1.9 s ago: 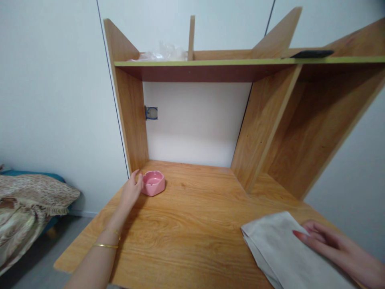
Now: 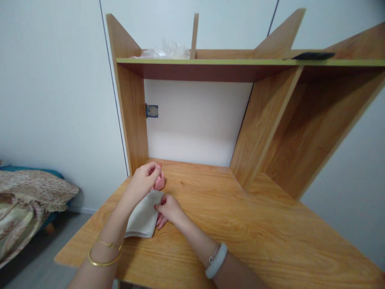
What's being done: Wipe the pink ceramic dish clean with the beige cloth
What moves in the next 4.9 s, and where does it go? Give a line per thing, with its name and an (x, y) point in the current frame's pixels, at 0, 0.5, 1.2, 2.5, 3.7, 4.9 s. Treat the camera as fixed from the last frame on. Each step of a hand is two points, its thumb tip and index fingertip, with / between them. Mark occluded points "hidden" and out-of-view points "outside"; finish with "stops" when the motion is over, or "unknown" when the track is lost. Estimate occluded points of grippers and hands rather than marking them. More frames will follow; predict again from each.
left hand: (162, 167)/(159, 178) (169, 170)/(167, 181) (202, 210)/(198, 214) (201, 211)/(194, 216) stops
right hand: (156, 210)/(152, 210) (151, 210)/(146, 215) (216, 193)/(216, 196) (216, 201)/(222, 211) stops

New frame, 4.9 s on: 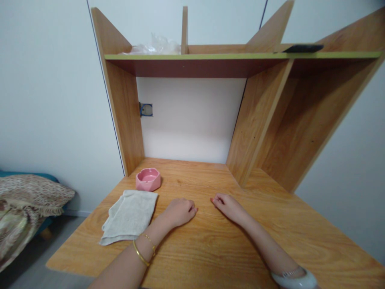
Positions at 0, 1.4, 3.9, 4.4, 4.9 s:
left hand: (197, 209)/(191, 214) (197, 209)/(191, 214) (149, 197)/(150, 196) (147, 181)/(141, 190) (144, 174)/(137, 183)
right hand: (212, 199)/(217, 208) (212, 200)/(217, 208) (212, 200)/(216, 208) (206, 201)/(209, 208) (150, 203)/(150, 194)

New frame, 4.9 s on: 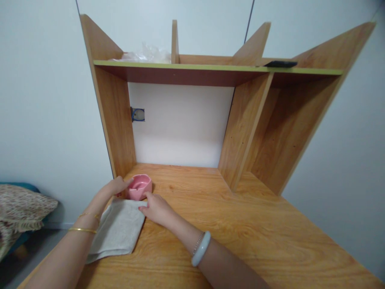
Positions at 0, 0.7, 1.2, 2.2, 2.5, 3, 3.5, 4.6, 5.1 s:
pink ceramic dish: (140, 187) (138, 186) (161, 177) (164, 179) (164, 180) (178, 198) (174, 199) (181, 192) (179, 196)
beige cloth: (119, 227) (144, 219) (183, 211) (220, 182) (225, 187) (203, 204) (194, 213) (196, 223) (195, 229)
left hand: (135, 180)/(127, 191) (138, 185)/(136, 190) (155, 178)/(158, 184) unknown
right hand: (140, 211)/(141, 202) (164, 191)/(166, 191) (191, 198)/(191, 196) (221, 146)/(224, 149) (229, 142)/(230, 146) (205, 168)/(207, 172) (182, 213)/(178, 198) (180, 206)/(186, 210) (176, 217)/(182, 214)

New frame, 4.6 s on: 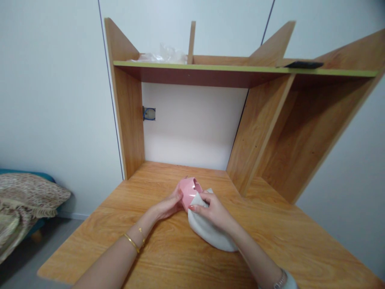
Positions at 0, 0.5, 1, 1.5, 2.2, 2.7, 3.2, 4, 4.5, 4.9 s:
beige cloth: (208, 225) (206, 231) (205, 230) (202, 228) (200, 227) (199, 229) (198, 229) (197, 227) (196, 226) (195, 224)
left hand: (180, 189)/(188, 178) (180, 183)/(191, 188) (172, 180)/(191, 189) (181, 188)/(197, 191) (176, 194)/(194, 190) (178, 187)/(194, 186) (174, 180)/(194, 189) (180, 187)/(192, 188) (172, 179)/(193, 189) (183, 191)/(197, 194)
right hand: (190, 206)/(196, 211) (185, 217)/(191, 215) (188, 215)/(195, 217) (187, 212)/(191, 210) (189, 207)/(191, 210) (186, 211)/(192, 212) (190, 213)/(193, 214) (187, 211)/(191, 210) (187, 211)/(191, 213) (187, 207)/(191, 207)

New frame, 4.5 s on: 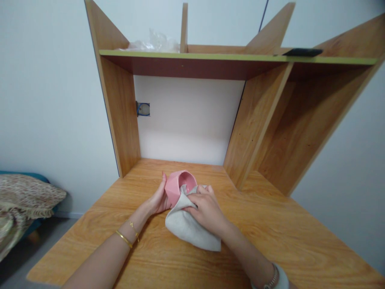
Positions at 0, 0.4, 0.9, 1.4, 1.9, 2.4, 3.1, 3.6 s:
pink ceramic dish: (180, 187) (185, 184) (182, 187) (187, 183) stops
left hand: (166, 176)/(188, 185) (178, 187)/(192, 190) (169, 176)/(190, 181) (178, 182)/(190, 184) (170, 178)/(189, 180) (177, 182)/(193, 188) (171, 178)/(192, 185) (177, 182)/(190, 186)
right hand: (183, 207)/(186, 209) (182, 204)/(186, 203) (186, 204)/(189, 207) (184, 204)/(187, 202) (188, 200)/(189, 204) (184, 204)/(186, 203) stops

